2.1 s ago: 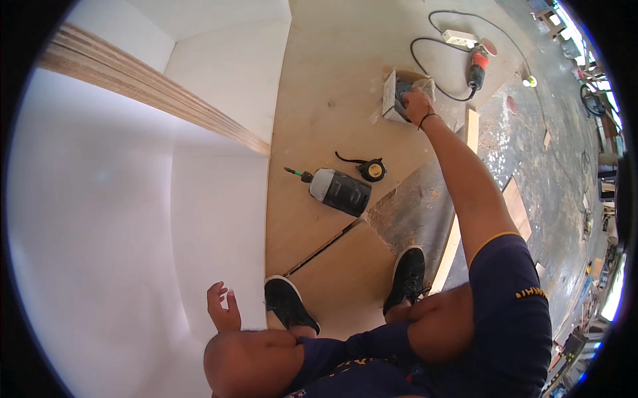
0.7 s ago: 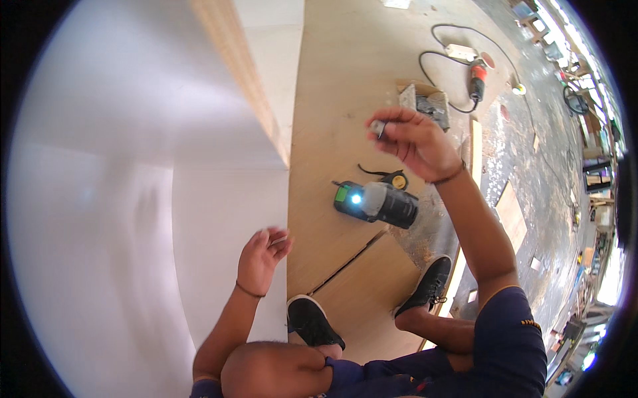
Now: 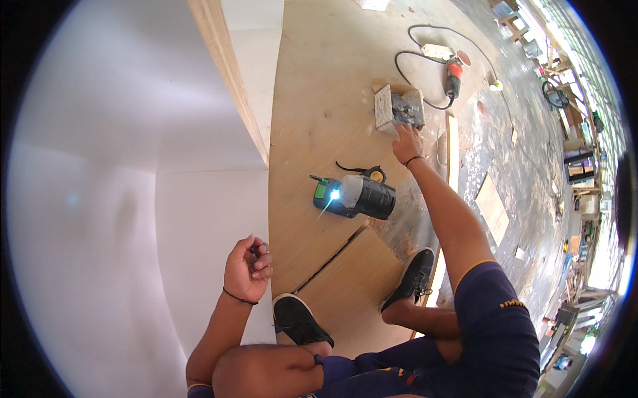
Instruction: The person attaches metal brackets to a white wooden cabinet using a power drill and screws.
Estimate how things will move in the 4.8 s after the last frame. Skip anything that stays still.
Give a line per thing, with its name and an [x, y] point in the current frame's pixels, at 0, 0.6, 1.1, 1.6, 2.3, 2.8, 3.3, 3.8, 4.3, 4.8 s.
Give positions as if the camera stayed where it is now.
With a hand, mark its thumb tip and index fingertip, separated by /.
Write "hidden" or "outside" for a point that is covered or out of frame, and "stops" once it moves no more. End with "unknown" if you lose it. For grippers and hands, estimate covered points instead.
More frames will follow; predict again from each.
small cardboard box of screws: [399, 108] [387, 145] [390, 144] [383, 139] [380, 143] stops
small metal bracket: [255, 252] [263, 262] hidden hidden hidden hidden hidden hidden hidden hidden
left hand: [250, 236]/[256, 245] [264, 243]/[270, 240] [262, 244]/[272, 242] [265, 241]/[277, 240] [261, 246]/[270, 245] [261, 246]/[272, 245] [260, 245]/[271, 243] [260, 246]/[272, 245] [262, 246]/[274, 245] [268, 243]/[280, 241]
right hand: [398, 139]/[397, 126] [391, 150]/[390, 146] [397, 141]/[397, 140] [390, 140]/[389, 139] [399, 135]/[396, 133] [391, 139]/[389, 137] [393, 139]/[396, 140] [395, 139]/[396, 139] [391, 141]/[397, 140] [409, 122]/[410, 123]

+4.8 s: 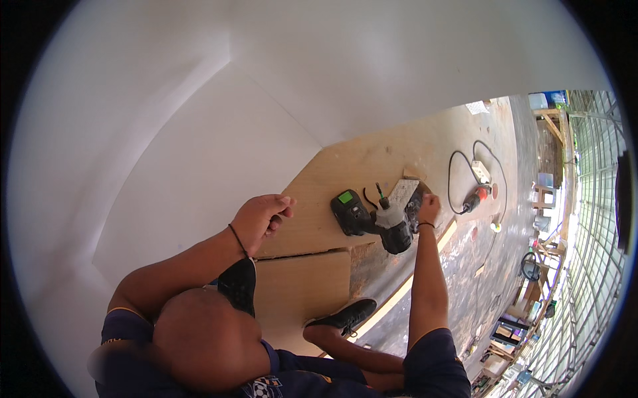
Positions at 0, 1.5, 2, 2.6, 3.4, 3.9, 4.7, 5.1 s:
small metal bracket: hidden hidden [275, 174] [277, 176] [238, 164] [252, 158] [289, 161] [377, 111]
left hand: [286, 200]/[293, 205] [280, 190]/[289, 197] [274, 173]/[285, 180] [251, 180]/[258, 173] [232, 176]/[230, 164] [251, 163]/[251, 161] [282, 168]/[283, 163] [366, 121]/[375, 107]
right hand: [425, 194]/[425, 195] [448, 179]/[444, 180] [287, 175]/[290, 175] [279, 177]/[277, 181] [377, 171]/[376, 153] [385, 172]/[388, 154] [371, 176]/[372, 169] [418, 149]/[423, 138]

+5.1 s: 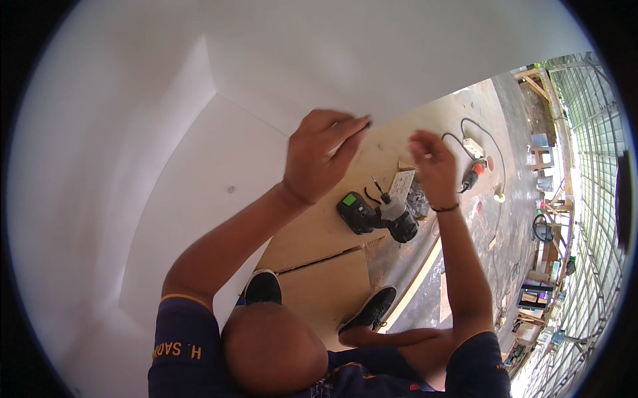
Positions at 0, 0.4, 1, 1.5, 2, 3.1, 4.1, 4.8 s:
small metal bracket: [368, 122] [403, 153] [396, 161] [421, 106] [424, 79] [427, 72] stops
left hand: [360, 132]/[366, 119] [394, 165]/[396, 145] [385, 181]/[385, 161] [410, 110]/[408, 98] [413, 85]/[416, 73] [395, 102]/[421, 78] [389, 95]/[423, 77] [391, 95]/[424, 77]
right hand: [412, 146]/[414, 135] [412, 170]/[415, 149] [406, 166]/[399, 166] [425, 114]/[425, 108] [426, 89]/[463, 88] [429, 75]/[449, 62] [432, 76]/[449, 54] [431, 73]/[449, 51]

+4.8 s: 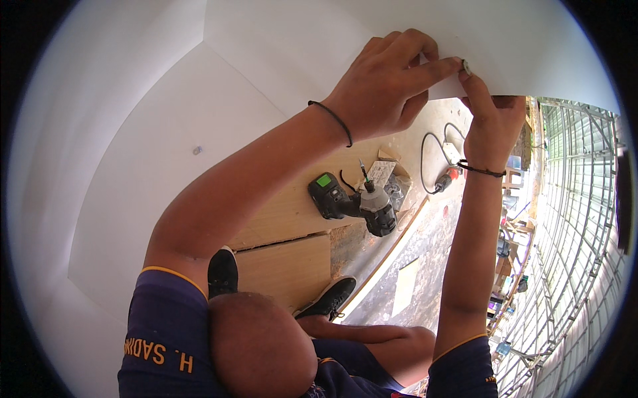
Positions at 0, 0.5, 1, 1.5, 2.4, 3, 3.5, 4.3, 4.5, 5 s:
left hand: [417, 78]/[463, 71] [420, 82]/[464, 71] [427, 81]/[464, 59] [424, 80]/[466, 60] [425, 80]/[465, 60] [412, 83]/[452, 70] [419, 89]/[457, 79] [420, 89]/[458, 77] [392, 99]/[418, 73] [339, 225]/[346, 189]

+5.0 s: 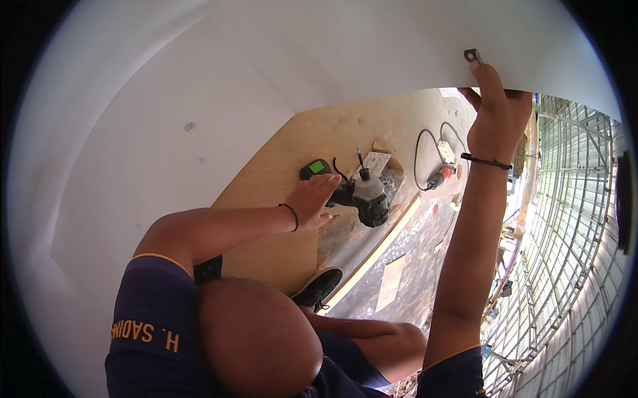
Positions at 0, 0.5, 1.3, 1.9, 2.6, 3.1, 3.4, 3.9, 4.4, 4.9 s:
black and green cordless drill: [355, 195] [353, 194] [319, 200] [372, 129] [406, 131] [406, 135] [405, 134] [408, 141] stops
small screw: [358, 149] [358, 149] [370, 166] [458, 63] [476, 57] [476, 59] [476, 57] [476, 57] hidden hidden
left hand: [330, 213]/[340, 177] [349, 210]/[351, 181] [334, 206]/[335, 183] [328, 163]/[343, 141] [386, 173]/[394, 137] [399, 176]/[405, 143] [402, 179]/[407, 136] [404, 181]/[412, 130] [418, 184]/[425, 83] [420, 186]/[422, 73]

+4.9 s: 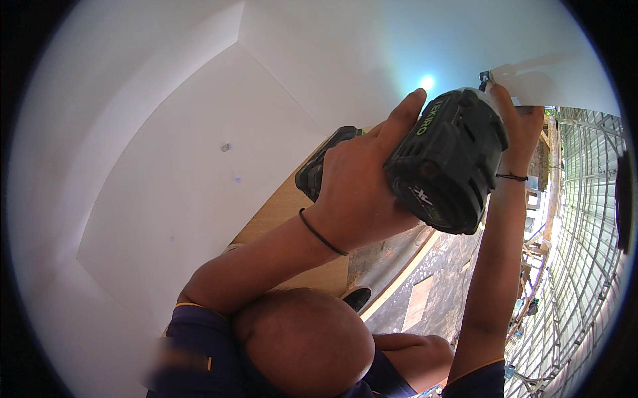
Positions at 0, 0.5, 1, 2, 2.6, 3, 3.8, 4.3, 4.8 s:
black and green cordless drill: [433, 161] [435, 160] [439, 155] [434, 151] stops
left hand: [445, 203]/[442, 99] [444, 205]/[439, 97] [445, 200]/[437, 96] [440, 192]/[442, 117] [443, 189]/[442, 144] [437, 190]/[437, 147] [442, 183]/[445, 145] [442, 191]/[446, 150] [442, 185]/[441, 149]

